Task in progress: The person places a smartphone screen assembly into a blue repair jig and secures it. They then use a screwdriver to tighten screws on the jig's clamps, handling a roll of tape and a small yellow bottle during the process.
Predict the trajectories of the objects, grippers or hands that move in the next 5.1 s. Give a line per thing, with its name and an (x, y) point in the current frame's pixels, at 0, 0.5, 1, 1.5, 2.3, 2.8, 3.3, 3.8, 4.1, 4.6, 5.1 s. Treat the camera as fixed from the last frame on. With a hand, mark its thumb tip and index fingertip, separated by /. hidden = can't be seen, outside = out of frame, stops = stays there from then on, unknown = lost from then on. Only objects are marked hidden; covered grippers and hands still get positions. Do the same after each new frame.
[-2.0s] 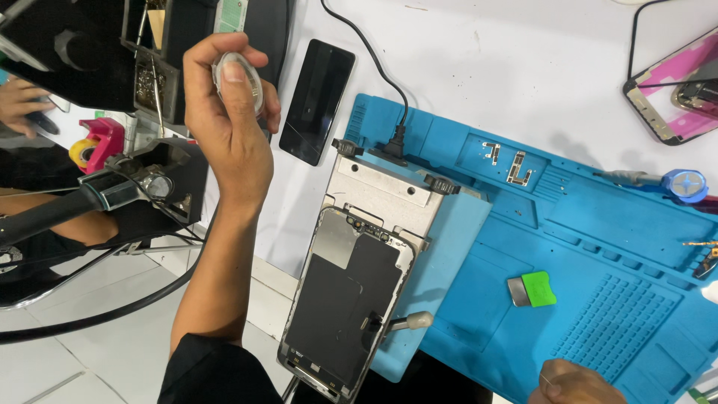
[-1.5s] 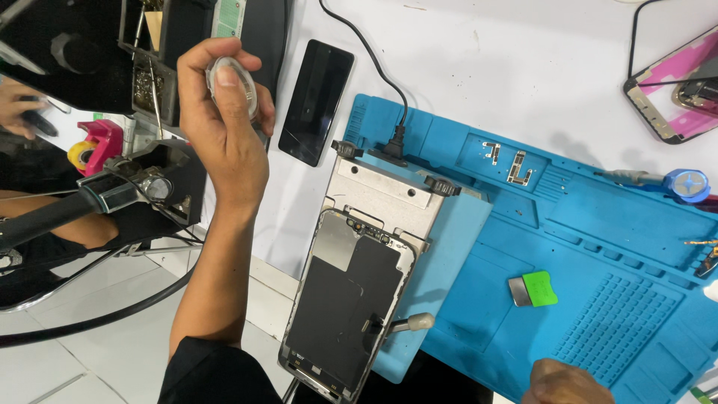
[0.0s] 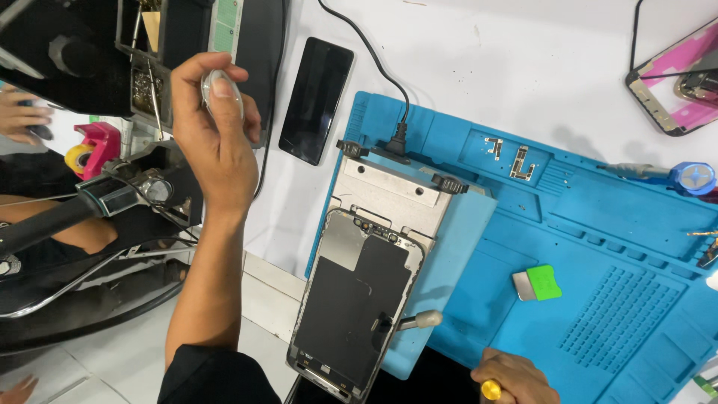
small clear tape roll: (222, 99) (219, 99) (217, 101) (223, 55) (226, 56) (238, 117) (330, 90) (413, 65) (418, 56) (416, 66) (416, 66)
gold-handled precision tool: (490, 391) (475, 383) (472, 384) (577, 351) outside (673, 286) (697, 282) (678, 251) (675, 261) (666, 260) (629, 293)
left hand: (217, 86)/(229, 72) (214, 87)/(227, 72) (210, 92)/(223, 74) (185, 53)/(201, 33) (99, 69)/(150, 30) (162, 139)/(194, 119) (370, 33)/(395, 49) (409, 51)/(415, 67) (428, 59)/(428, 48) (296, 23)/(318, 13) outside
right hand: (496, 376)/(478, 389) (488, 382)/(461, 372) (483, 381)/(457, 373) (574, 381)/(533, 385) outside/(706, 370) (711, 371)/(632, 355) outside/(673, 320) (686, 275)/(670, 291) (686, 289)/(673, 306) (689, 292)/(674, 307) outside

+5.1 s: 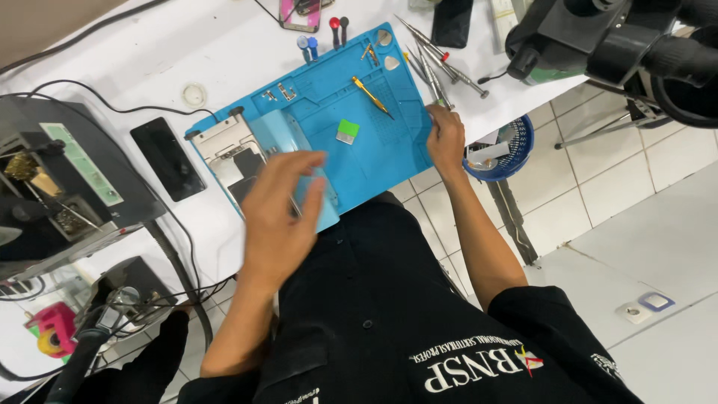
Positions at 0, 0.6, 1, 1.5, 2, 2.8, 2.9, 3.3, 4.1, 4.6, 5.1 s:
blue silicone repair mat: (320, 132) (328, 137) (324, 136) (322, 138) (323, 140) (321, 138) (322, 139) (324, 138) (321, 141) (315, 155) (315, 155)
yellow plastic card: hidden hidden hidden hidden hidden (413, 76) (413, 73) (413, 110) (446, 85) (397, 143) (288, 183)
left hand: (318, 184)/(325, 163) (441, 175)/(439, 144) (413, 172)/(411, 165) (404, 173)/(402, 171) (402, 175)/(399, 173) (387, 175)/(386, 175) (387, 175)/(386, 175) (389, 172)/(388, 173) (435, 174)/(432, 162) (400, 223)/(398, 209) (237, 297)/(232, 294)
right hand: (437, 125)/(428, 113) (449, 124)/(436, 111) (445, 123)/(437, 109) (434, 119)/(426, 100) (420, 121)/(435, 90) (414, 109)/(416, 87) (407, 112)/(405, 90) (409, 116)/(406, 95) (464, 81)/(446, 77) (392, 126)/(396, 140) (279, 182)/(278, 181)

